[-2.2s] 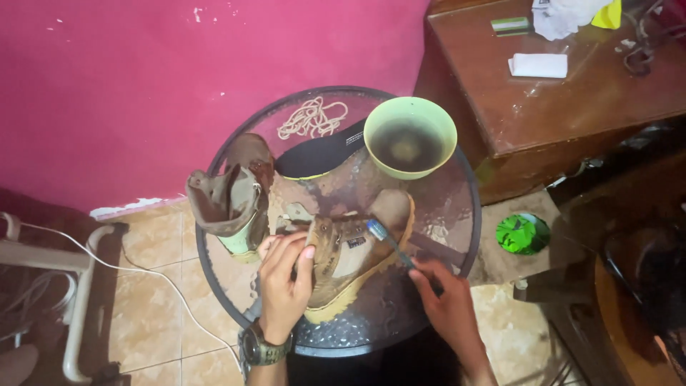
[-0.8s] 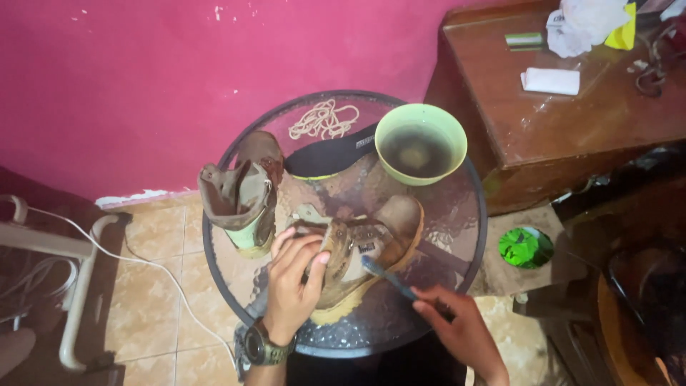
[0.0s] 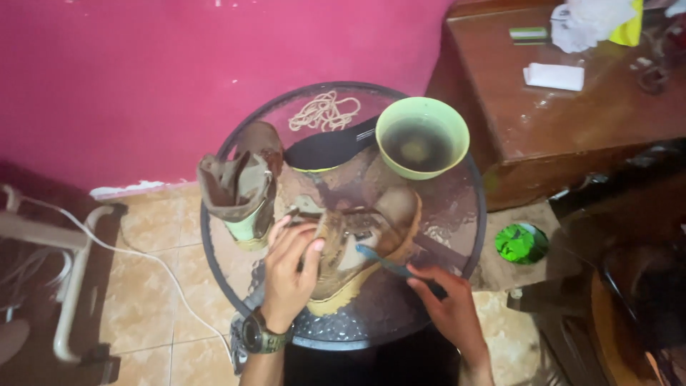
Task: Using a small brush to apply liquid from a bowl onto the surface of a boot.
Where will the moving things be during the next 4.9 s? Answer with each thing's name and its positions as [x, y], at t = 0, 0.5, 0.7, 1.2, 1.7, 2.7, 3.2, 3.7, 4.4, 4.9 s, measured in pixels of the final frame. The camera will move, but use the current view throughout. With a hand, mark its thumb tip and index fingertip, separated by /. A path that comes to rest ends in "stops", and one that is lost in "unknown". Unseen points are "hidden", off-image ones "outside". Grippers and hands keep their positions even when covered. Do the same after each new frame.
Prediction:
brown hiking boot: [356, 247] [355, 248] [355, 248] [358, 249] [355, 248] [352, 251] [344, 248] [339, 248] [343, 246] [346, 245]
blue toothbrush: [397, 268] [388, 277] [393, 267] [387, 271] [388, 270] [375, 276] [373, 268] [368, 272] [356, 277] [349, 289]
left hand: [318, 241]/[323, 239] [322, 247]/[325, 242] [325, 248]/[327, 245] [321, 248]/[327, 242] [323, 250]/[327, 240] [332, 257]/[325, 244] [326, 251]/[308, 244] [326, 256]/[292, 228] [297, 254]/[292, 219] [296, 252]/[294, 221]
right hand: [409, 282]/[407, 273] [399, 293]/[397, 286] [404, 286]/[401, 278] [395, 289]/[393, 282] [404, 282]/[400, 270] [395, 279]/[385, 265] [396, 273]/[386, 257] [388, 274]/[381, 260] [382, 279]/[371, 268] [369, 288]/[362, 281]

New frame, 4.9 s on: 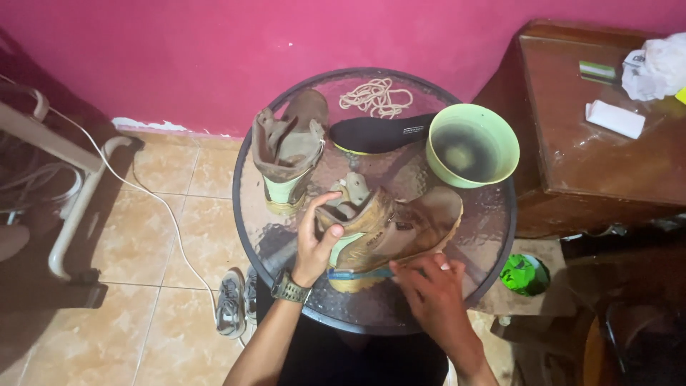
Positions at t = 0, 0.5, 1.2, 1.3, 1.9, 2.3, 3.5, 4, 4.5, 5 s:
blue toothbrush: [375, 273] [385, 269] [419, 251] [406, 266] [412, 267] [454, 256] [429, 251] [428, 244] [458, 245] [462, 250]
left hand: [339, 226]/[337, 195] [337, 223]/[336, 195] [345, 227]/[334, 195] [344, 226]/[333, 195] [347, 228]/[335, 195] [347, 229]/[335, 196] [347, 227]/[337, 196] [352, 235]/[339, 198] [361, 239]/[340, 198] [357, 232]/[338, 196]
right hand: [394, 277]/[390, 269] [399, 274]/[399, 267] [430, 264]/[432, 256] [420, 275]/[419, 265] [430, 276]/[431, 262] [464, 268]/[468, 257] [444, 261]/[446, 256] [442, 261]/[447, 256] [471, 262]/[475, 259] [471, 267]/[475, 265]

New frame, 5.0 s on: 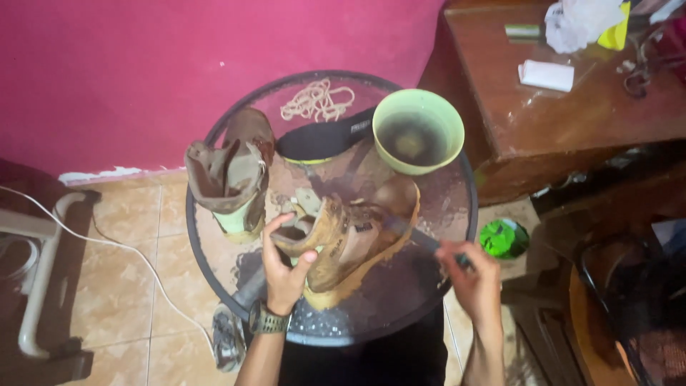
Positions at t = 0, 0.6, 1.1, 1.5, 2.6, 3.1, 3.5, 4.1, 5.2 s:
blue toothbrush: [426, 241] [471, 187] [439, 149] [490, 128] [474, 140] [466, 155] [428, 237] [445, 224] [436, 241]
right hand: [438, 256]/[441, 254] [487, 214]/[492, 199] [464, 157]/[455, 149] [514, 151]/[511, 142] [494, 167]/[492, 165] [487, 179]/[485, 173] [449, 245]/[447, 242] [458, 232]/[458, 229] [448, 244]/[445, 247]

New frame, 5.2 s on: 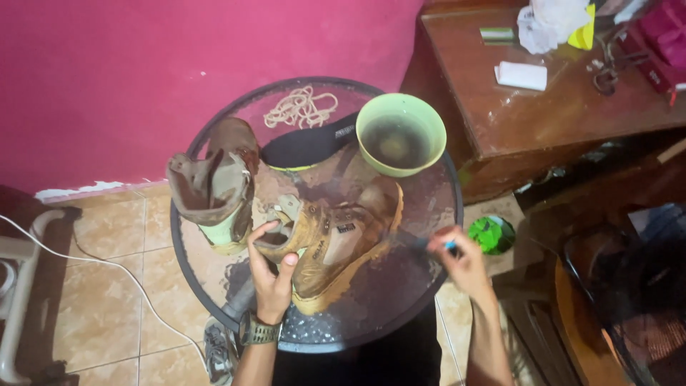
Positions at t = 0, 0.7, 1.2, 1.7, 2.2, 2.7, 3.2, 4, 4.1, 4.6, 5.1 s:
blue toothbrush: [422, 242] [418, 239] [423, 228] [422, 226] [417, 222] [425, 206] [422, 201] [417, 204] [411, 214] [417, 214] [425, 227]
left hand: [290, 254]/[272, 225] [291, 252]/[269, 224] [294, 255]/[269, 225] [296, 260]/[274, 228] [296, 260]/[274, 229] [301, 264]/[276, 230] [304, 269]/[278, 230] [309, 272]/[282, 231] [309, 270]/[281, 231] [309, 271]/[281, 231] [297, 261]/[276, 228]
right hand: [435, 244]/[432, 248] [429, 245]/[433, 241] [436, 237]/[437, 234] [436, 239]/[442, 239] [432, 236]/[431, 237] [440, 224]/[448, 227] [434, 214]/[447, 218] [429, 219]/[441, 220] [423, 224]/[440, 230] [429, 224]/[437, 226] [440, 239]/[444, 244]

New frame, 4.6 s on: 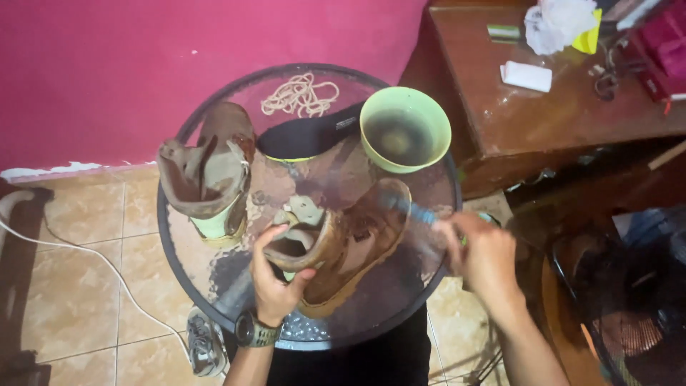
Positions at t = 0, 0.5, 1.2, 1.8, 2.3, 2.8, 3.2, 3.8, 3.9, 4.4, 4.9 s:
brown hiking boot: [339, 242] [338, 242] [340, 242] [338, 241] [339, 240] [339, 243] [339, 245] [339, 243] [339, 245] [337, 246] [347, 258]
blue toothbrush: [422, 214] [429, 228] [434, 221] [419, 239] [418, 242] [427, 233] [425, 241] [424, 243] [434, 216] [437, 209] [440, 215]
left hand: [311, 272]/[281, 227] [300, 261]/[276, 223] [297, 261]/[276, 224] [298, 261]/[276, 222] [297, 262]/[275, 222] [299, 262]/[277, 223] [302, 264]/[277, 224] [303, 262]/[279, 224] [303, 265]/[278, 225] [305, 271]/[278, 227] [338, 296]/[303, 243]
right hand: [435, 226]/[442, 228] [444, 241]/[447, 246] [446, 235]/[448, 243] [443, 247]/[436, 249] [437, 253]/[435, 255] [446, 247]/[443, 243] [446, 255]/[441, 252] [448, 256]/[442, 254] [449, 235]/[448, 237] [451, 227]/[454, 235] [451, 237]/[456, 244]

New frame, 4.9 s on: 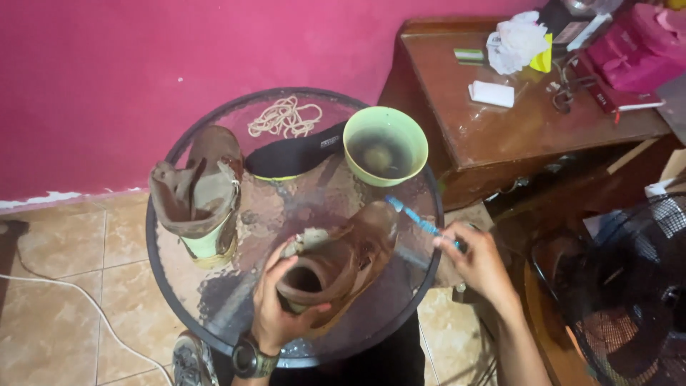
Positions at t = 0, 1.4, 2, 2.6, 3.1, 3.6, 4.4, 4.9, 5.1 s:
brown hiking boot: [337, 268] [342, 266] [344, 267] [346, 268] [346, 268] [319, 245] [308, 244] stops
blue toothbrush: [422, 223] [428, 153] [436, 149] [434, 165] [436, 171] [441, 181] [335, 297] [320, 312] [331, 306]
left hand: [330, 306]/[294, 257] [346, 321]/[314, 269] [351, 321]/[317, 274] [353, 320]/[317, 272] [356, 314]/[307, 268] [291, 250]/[251, 222] [252, 233]/[271, 220] [257, 234]/[261, 221] [257, 234]/[268, 224]
right hand: [434, 244]/[439, 249] [443, 169]/[441, 161] [455, 180]/[451, 168] [452, 189]/[445, 178] [449, 192]/[451, 181] [454, 209]/[447, 201] [353, 308]/[346, 293] [346, 322]/[337, 313] [351, 317]/[339, 310]

